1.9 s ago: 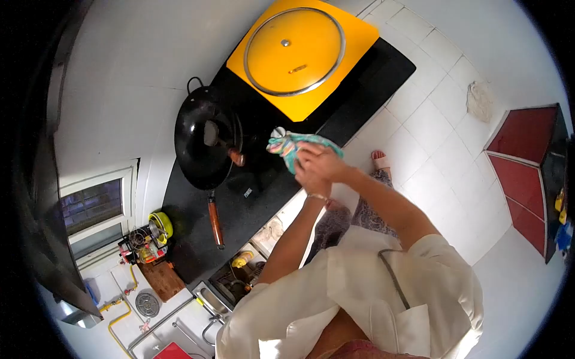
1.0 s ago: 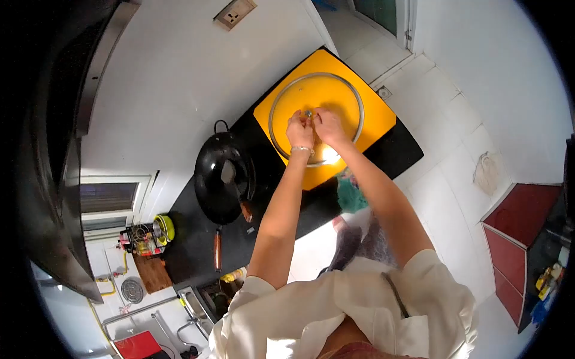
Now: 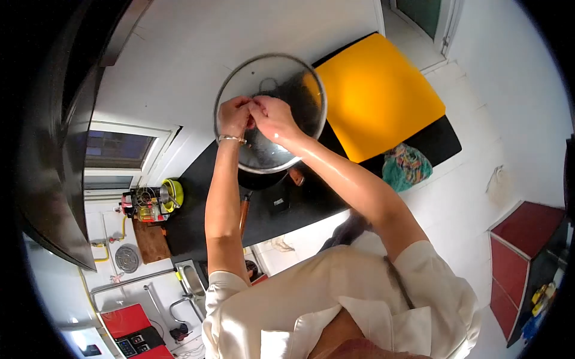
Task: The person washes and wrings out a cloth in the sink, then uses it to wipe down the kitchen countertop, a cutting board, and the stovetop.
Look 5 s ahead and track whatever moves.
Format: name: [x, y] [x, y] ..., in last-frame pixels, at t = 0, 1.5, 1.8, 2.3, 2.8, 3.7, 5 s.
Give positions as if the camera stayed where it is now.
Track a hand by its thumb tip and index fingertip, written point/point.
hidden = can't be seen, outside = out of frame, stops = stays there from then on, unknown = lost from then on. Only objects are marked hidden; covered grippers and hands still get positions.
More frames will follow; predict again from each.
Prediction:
teal patterned cloth: [405, 167] [405, 167] [419, 166] [458, 141] [451, 139] [444, 146] [323, 206]
glass wok lid: [270, 112] [260, 141] stops
left hand: [252, 102]/[254, 103] [308, 157]/[309, 152] [384, 180]/[389, 160] [433, 147]/[431, 126] [432, 168]/[435, 151] [425, 172]/[428, 160] [325, 222]/[318, 213]
right hand: [250, 105]/[251, 105] [333, 177]/[335, 173] [397, 174]/[398, 156] [437, 139]/[434, 125] [433, 164]/[437, 148] [432, 169]/[437, 151] [323, 219]/[315, 210]

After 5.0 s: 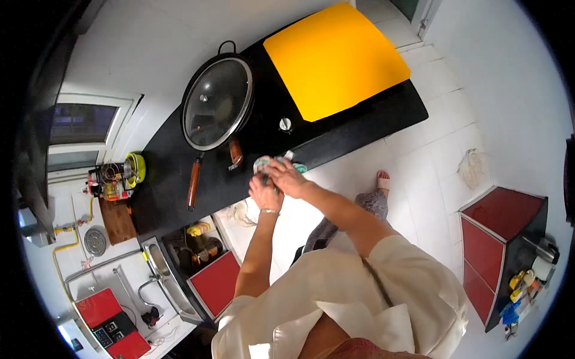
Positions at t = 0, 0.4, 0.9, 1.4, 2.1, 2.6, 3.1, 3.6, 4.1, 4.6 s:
teal patterned cloth: [274, 167] [333, 152] [378, 104] [381, 87] [207, 315] [192, 273] [172, 237] [162, 205] [148, 191] [160, 150]
yellow cutting board: [334, 61] [334, 61] [334, 57] [340, 50] [171, 235] [181, 228] [171, 194] [164, 164] stops
left hand: [277, 186]/[270, 176] [339, 168]/[336, 162] [359, 100]/[358, 94] [356, 84]/[349, 78] [195, 297]/[189, 291] [188, 264]/[186, 260] [169, 227]/[170, 225] [162, 203]/[167, 200] [157, 196]/[156, 189] [167, 160]/[164, 150]
right hand: [276, 182]/[268, 173] [345, 166]/[336, 160] [371, 84]/[366, 87] [381, 67]/[375, 63] [200, 281]/[197, 275] [189, 254]/[188, 248] [173, 220]/[176, 215] [171, 190]/[173, 190] [159, 185]/[155, 181] [172, 158]/[168, 147]

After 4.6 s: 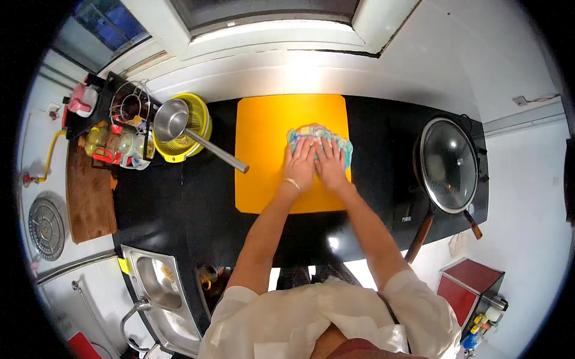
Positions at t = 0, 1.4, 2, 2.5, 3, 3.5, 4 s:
teal patterned cloth: [319, 143] [255, 105] [256, 179] [271, 83] [284, 32] [312, 48] [231, 60]
left hand: [312, 163]/[313, 144] [250, 116]/[249, 103] [249, 196]/[245, 180] [256, 111]/[251, 95] [274, 50]/[267, 37] [301, 62]/[305, 53] [223, 66]/[218, 68]
right hand: [316, 163]/[317, 143] [256, 116]/[253, 101] [261, 188]/[253, 180] [271, 94]/[256, 86] [298, 53]/[289, 44] [308, 56]/[319, 50] [238, 79]/[236, 75]

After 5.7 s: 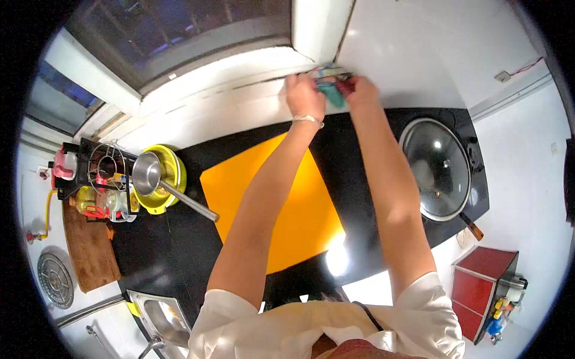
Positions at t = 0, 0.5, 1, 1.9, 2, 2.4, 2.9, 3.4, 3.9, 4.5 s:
teal patterned cloth: [331, 84] [298, 145] [317, 176] [297, 267] [275, 283] [235, 352] outside [195, 358] [204, 358] outside
yellow cutting board: [271, 202] [271, 202] [275, 223] [272, 216] [274, 238] stops
left hand: [309, 88]/[310, 84] [278, 165]/[277, 147] [276, 181]/[276, 174] [293, 205]/[285, 182] [288, 224]/[281, 206] [228, 355]/[236, 347] outside outside [202, 358]/[196, 356] [197, 358]/[191, 356]
right hand: [350, 72]/[348, 72] [296, 152]/[297, 139] [319, 146]/[323, 145] [305, 280]/[296, 277] [296, 293]/[285, 289] [246, 355]/[233, 351] outside outside/[198, 353] [201, 353]/[207, 349] [202, 356]/[203, 352]

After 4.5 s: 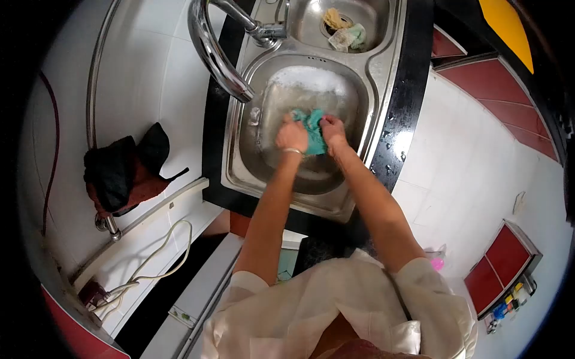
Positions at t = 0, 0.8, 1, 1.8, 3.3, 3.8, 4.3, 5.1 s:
teal patterned cloth: [311, 131] [317, 126] [306, 129] [321, 122] [314, 127] [323, 124] [318, 125] [313, 121]
left hand: [299, 126]/[288, 119] [323, 129]/[322, 126] [287, 125]/[280, 122] [323, 123]/[322, 119] [296, 140]/[289, 131] [327, 129]/[324, 125] [307, 145]/[298, 133] [298, 135]/[287, 115]
right hand: [319, 120]/[319, 116] [311, 125]/[308, 123] [319, 119]/[325, 111] [314, 120]/[311, 118] [334, 109]/[338, 109] [313, 120]/[305, 121] [334, 117]/[340, 117] [325, 109]/[336, 98]

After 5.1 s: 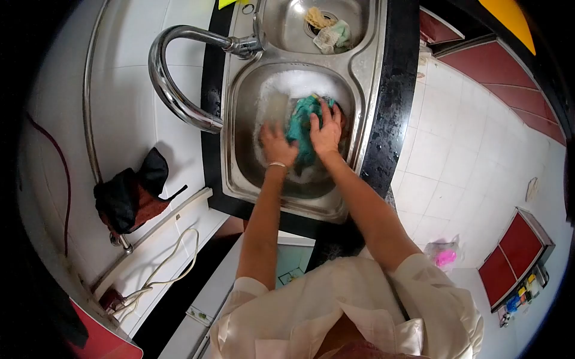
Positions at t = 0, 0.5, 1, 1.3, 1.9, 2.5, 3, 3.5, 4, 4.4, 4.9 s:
teal patterned cloth: [305, 126] [312, 115] [283, 140] [253, 181] [244, 195] [279, 148] [214, 233] [242, 175] [276, 174] [288, 171] [294, 208]
left hand: [293, 140]/[280, 121] [300, 127]/[297, 110] [259, 161]/[273, 153] [222, 163]/[240, 154] [223, 167]/[256, 127] [284, 113]/[283, 103] [202, 224]/[231, 169] [244, 161]/[250, 151] [278, 145]/[280, 153] [289, 147]/[289, 151] [280, 181]/[290, 174]
right hand: [314, 114]/[325, 101] [331, 112]/[336, 109] [312, 109]/[289, 121] [271, 143]/[232, 158] [219, 203]/[226, 196] [261, 165]/[278, 149] [196, 250]/[201, 230] [221, 188]/[241, 166] [263, 197]/[276, 180] [275, 203]/[287, 194] [297, 216]/[299, 215]

